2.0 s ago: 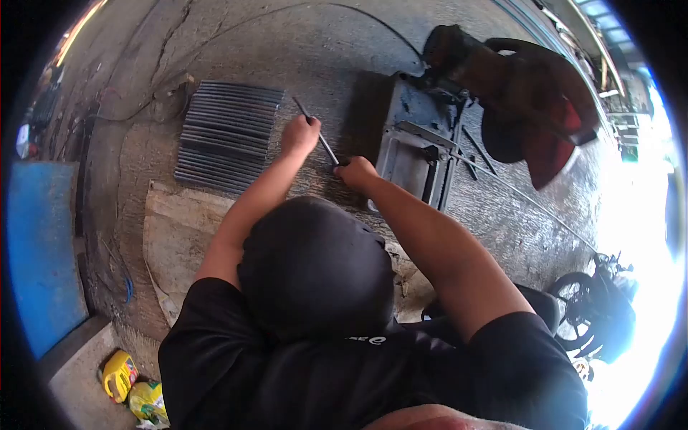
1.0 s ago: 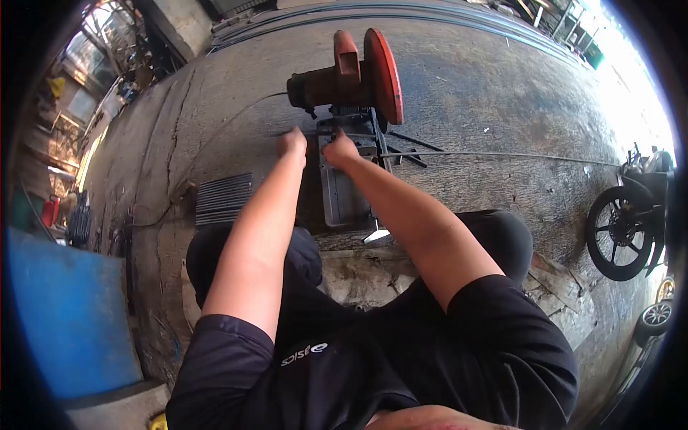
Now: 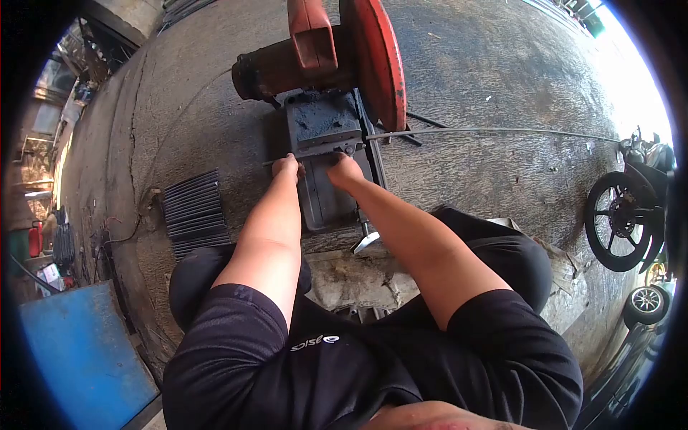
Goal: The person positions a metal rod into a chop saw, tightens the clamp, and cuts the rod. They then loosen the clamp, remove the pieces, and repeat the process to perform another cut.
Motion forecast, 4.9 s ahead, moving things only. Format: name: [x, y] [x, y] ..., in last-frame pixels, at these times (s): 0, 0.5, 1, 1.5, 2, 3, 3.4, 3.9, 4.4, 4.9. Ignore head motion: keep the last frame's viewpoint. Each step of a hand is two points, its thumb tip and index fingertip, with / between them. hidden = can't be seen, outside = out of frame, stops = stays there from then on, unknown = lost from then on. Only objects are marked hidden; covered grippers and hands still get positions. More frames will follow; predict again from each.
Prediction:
long metal rod: [503, 130] [503, 130] [503, 130] [503, 130] [510, 131] [497, 131] [495, 131] [492, 132] [486, 132] [478, 130]
left hand: [290, 152]/[297, 160] [293, 154]/[299, 161] [305, 155]/[307, 164] [367, 155]/[363, 160] [386, 144]/[382, 153] [376, 155]/[375, 161] [375, 157]/[375, 163] [364, 160]/[365, 166] [355, 160]/[357, 166] [319, 168]/[322, 173]
right hand: [330, 169]/[336, 154] [335, 168]/[339, 159] [337, 163]/[341, 157] [374, 149]/[373, 154] [394, 129]/[395, 138] [397, 141]/[403, 144] [391, 146]/[394, 142] [401, 135]/[403, 140] [401, 139]/[405, 136] [388, 131]/[390, 139]

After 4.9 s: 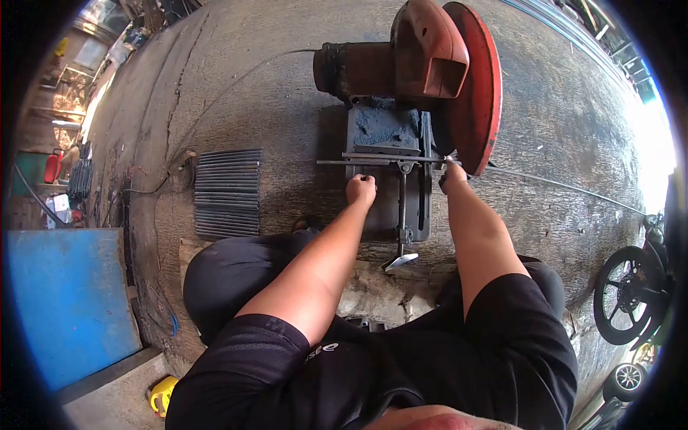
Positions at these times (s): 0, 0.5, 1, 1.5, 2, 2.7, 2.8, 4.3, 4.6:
short metal rod: [376, 162] [376, 162] [375, 160] [375, 159] [377, 160] [377, 159] [378, 159] [372, 158] [361, 156]
red chop saw head: [430, 73] [430, 73] [430, 73] [430, 73] [430, 73] [430, 73] [430, 73] [423, 94] [419, 132]
left hand: [370, 177]/[371, 183] [342, 168]/[344, 173] [335, 159]/[338, 165] [341, 155]/[342, 163] [336, 157]/[339, 157] [330, 154]/[333, 156] stops
right hand: [443, 157]/[443, 165] [443, 156]/[444, 161] [436, 157]/[437, 161] [437, 158]/[437, 161] [435, 155]/[437, 160] [436, 158]/[440, 157] [437, 157]/[439, 158] [479, 97]/[498, 57] [464, 171]/[494, 137]

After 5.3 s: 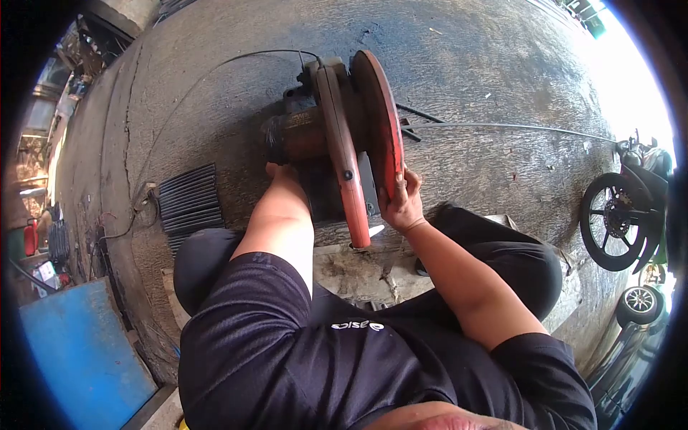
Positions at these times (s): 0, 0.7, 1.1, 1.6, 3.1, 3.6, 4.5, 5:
short metal rod: hidden hidden hidden hidden hidden [244, 204] [248, 181] [250, 182]
clamp screw with silver handle: [375, 231] [375, 231] [375, 231] [375, 231] [375, 231] hidden hidden [348, 233]
left hand: [278, 161]/[280, 157] [280, 158]/[281, 152] [281, 158]/[283, 152] [288, 158]/[282, 158] [222, 198]/[232, 198] [226, 192]/[230, 198] [269, 185]/[273, 189] [331, 217]/[337, 225]
right hand: [386, 191]/[400, 170] [384, 189]/[399, 172] [385, 191]/[399, 172] [386, 190]/[399, 172] [263, 217]/[256, 208] [272, 208]/[270, 202] [298, 235]/[299, 227] [341, 269]/[355, 256]

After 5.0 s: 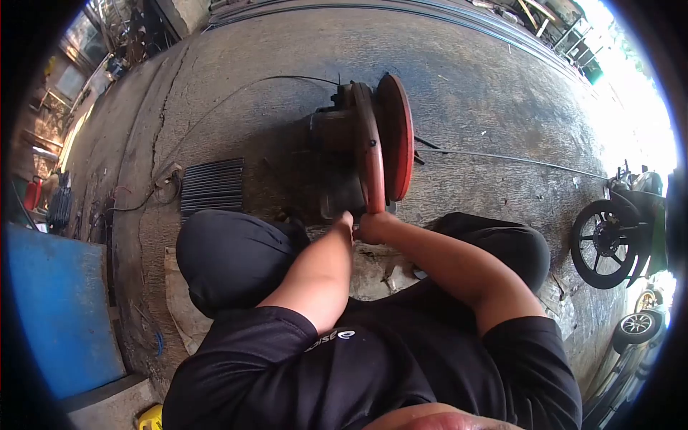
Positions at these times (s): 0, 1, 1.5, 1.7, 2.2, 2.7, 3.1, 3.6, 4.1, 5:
red chop saw head: [369, 131] [372, 93] stops
clamp screw with silver handle: [358, 228] [374, 228] [371, 221] [366, 225] [368, 222] stops
left hand: [344, 213]/[349, 221] [368, 222]/[377, 229] [364, 220]/[372, 219] [364, 222]/[370, 222] [357, 217]/[365, 216] [377, 218]/[376, 229] [373, 228]/[361, 237] [373, 221]/[354, 222] [375, 223]/[358, 225] [378, 221]/[361, 221]
right hand: [355, 240]/[367, 234] [377, 145]/[391, 150] [374, 222]/[379, 216] [363, 234]/[363, 228] [372, 227]/[386, 228] [385, 224]/[387, 226] [387, 215]/[388, 214] [378, 229]/[383, 227] [373, 229]/[379, 227] [364, 229]/[372, 232]

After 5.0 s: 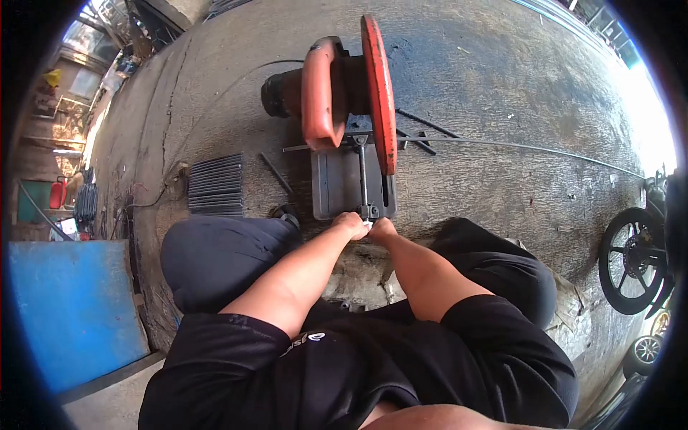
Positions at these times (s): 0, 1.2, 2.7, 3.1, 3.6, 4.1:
red chop saw head: [335, 91] [340, 90] [341, 134] stops
left hand: [369, 227]/[353, 224] [345, 53]/[348, 66] [354, 183]/[319, 152] stops
right hand: [361, 229]/[372, 231] [361, 59]/[389, 31] [373, 163]/[394, 138] [370, 156]/[392, 136] [371, 120]/[388, 113] [372, 123]/[386, 119]

